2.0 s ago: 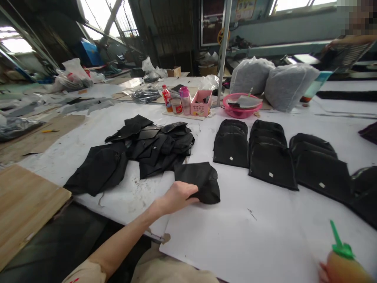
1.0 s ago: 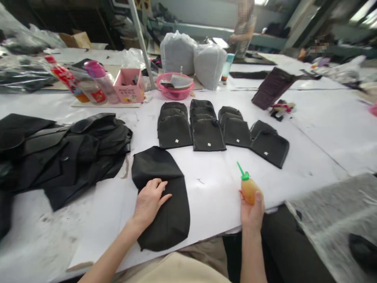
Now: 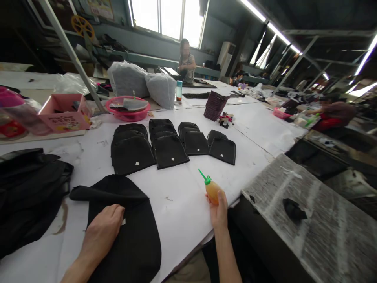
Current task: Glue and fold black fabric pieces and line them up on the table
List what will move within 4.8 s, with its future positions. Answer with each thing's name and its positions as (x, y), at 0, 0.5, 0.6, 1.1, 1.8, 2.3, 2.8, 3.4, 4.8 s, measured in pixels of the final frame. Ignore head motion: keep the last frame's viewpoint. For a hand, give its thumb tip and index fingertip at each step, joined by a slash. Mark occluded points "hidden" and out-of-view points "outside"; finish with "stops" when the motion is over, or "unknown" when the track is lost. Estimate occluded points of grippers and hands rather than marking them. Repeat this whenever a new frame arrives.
glue bottle with green nozzle: (214, 192) (214, 192) (214, 191) (211, 191) (179, 190) (176, 188) (176, 188) (179, 192) (184, 209)
black fabric piece: (124, 232) (110, 244) (124, 239) (135, 229) (137, 223) stops
left hand: (121, 213)/(122, 214) (111, 205)/(119, 192) (126, 201)/(129, 193) (140, 193)/(139, 190) (148, 206)/(146, 192) stops
right hand: (219, 190)/(216, 189) (219, 190)/(216, 188) (220, 190)/(216, 188) (215, 189)/(215, 189) (175, 195)/(183, 183) (171, 193)/(178, 180) (172, 193)/(178, 179) (175, 199)/(180, 184) (182, 215)/(186, 198)

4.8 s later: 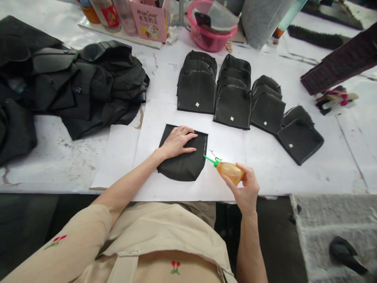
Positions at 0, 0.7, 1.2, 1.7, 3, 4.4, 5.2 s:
glue bottle with green nozzle: (229, 172) (228, 182) (226, 186) (225, 190) (222, 197) (234, 200) (226, 199)
left hand: (195, 149)/(197, 136) (195, 149)/(197, 137) (194, 165)/(199, 155) (192, 176)/(195, 171) (192, 175)/(194, 170) (203, 169)/(200, 162) (201, 167)/(200, 162)
right hand: (225, 176)/(236, 165) (223, 186)/(235, 175) (221, 191)/(234, 180) (221, 195)/(233, 184) (217, 202)/(228, 190) (230, 203)/(244, 194) (219, 202)/(235, 196)

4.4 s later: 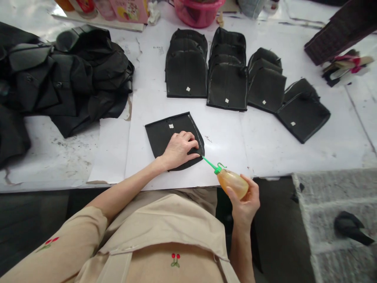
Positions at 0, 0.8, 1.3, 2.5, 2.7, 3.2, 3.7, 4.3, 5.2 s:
glue bottle with green nozzle: (232, 182) (222, 182) (221, 183) (213, 188) (211, 188) (209, 188) (205, 188) (202, 187) (203, 185)
left hand: (199, 155)/(196, 149) (197, 154)/(196, 148) (197, 154)/(196, 148) (185, 161)/(190, 150) (185, 160)/(190, 150) (178, 162)/(184, 154) (180, 158)/(184, 151) (174, 161)/(182, 154) (175, 159)/(183, 153)
right hand: (228, 185)/(242, 176) (216, 186)/(232, 177) (215, 186)/(230, 178) (208, 193)/(222, 182) (205, 194)/(218, 182) (203, 194)/(217, 181) (200, 194)/(213, 181) (196, 193)/(208, 179) (200, 190)/(210, 177)

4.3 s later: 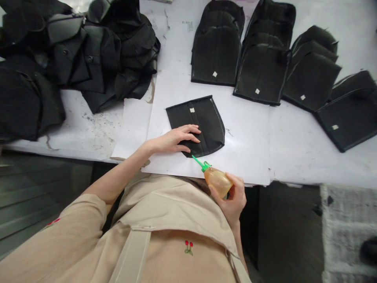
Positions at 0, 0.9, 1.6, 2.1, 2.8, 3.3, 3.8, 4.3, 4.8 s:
glue bottle with green nozzle: (217, 181) (219, 179) (226, 181) (264, 194) (244, 188) (245, 188) (241, 187) (230, 189) (224, 188)
black fabric piece: (196, 127) (196, 126) (200, 125) (200, 129) (203, 134) stops
left hand: (191, 151)/(200, 144) (193, 149)/(202, 143) (200, 148)/(207, 142) (214, 151)/(213, 141) (220, 149)/(217, 141) (221, 148)/(219, 141) (221, 147)/(219, 139) (221, 148)/(219, 139) (216, 146)/(218, 141)
right hand: (210, 186)/(226, 175) (215, 184)/(227, 172) (224, 184)/(235, 175) (274, 199)/(276, 187) (235, 189)/(256, 186) (234, 187)/(257, 186) (231, 188)/(253, 186) (222, 192)/(243, 186) (216, 191)/(236, 184)

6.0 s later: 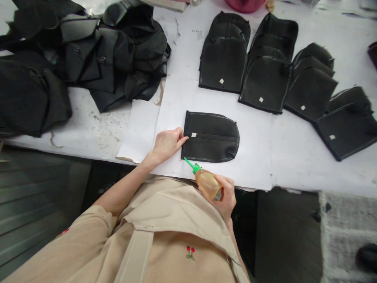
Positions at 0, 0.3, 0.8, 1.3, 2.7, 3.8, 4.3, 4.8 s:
glue bottle with green nozzle: (208, 183) (207, 180) (230, 179) (283, 176) (300, 183) (303, 184) (301, 182) (300, 180)
black fabric piece: (211, 137) (211, 137) (211, 141) (211, 142) (333, 82) (311, 108) (308, 109) (309, 110)
left hand: (186, 138)/(181, 139) (186, 138)/(180, 140) (186, 137)/(181, 142) (195, 130)/(187, 129) (339, 95)/(336, 87) (313, 127)/(313, 113) (309, 130)/(304, 122) (302, 136)/(300, 126)
right hand: (203, 188)/(216, 176) (201, 184)/(215, 173) (241, 178)/(236, 168) (301, 179)/(288, 172) (318, 191)/(301, 177) (322, 193)/(304, 177) (317, 190)/(301, 176) (316, 187)/(303, 176)

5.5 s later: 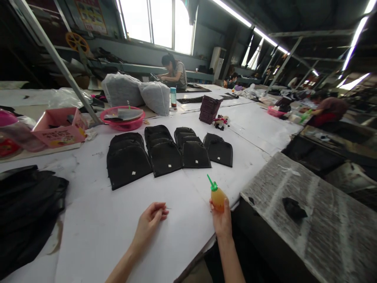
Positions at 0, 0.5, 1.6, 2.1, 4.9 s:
glue bottle with green nozzle: (219, 199) (215, 197) (223, 186) (224, 188) hidden
left hand: (164, 209)/(164, 207) (44, 248)/(55, 236) (197, 177)/(196, 175) (199, 168)/(199, 167) outside
right hand: (225, 197)/(219, 196) (219, 196)/(217, 193) (230, 184)/(223, 183) (230, 187)/(222, 184) unknown

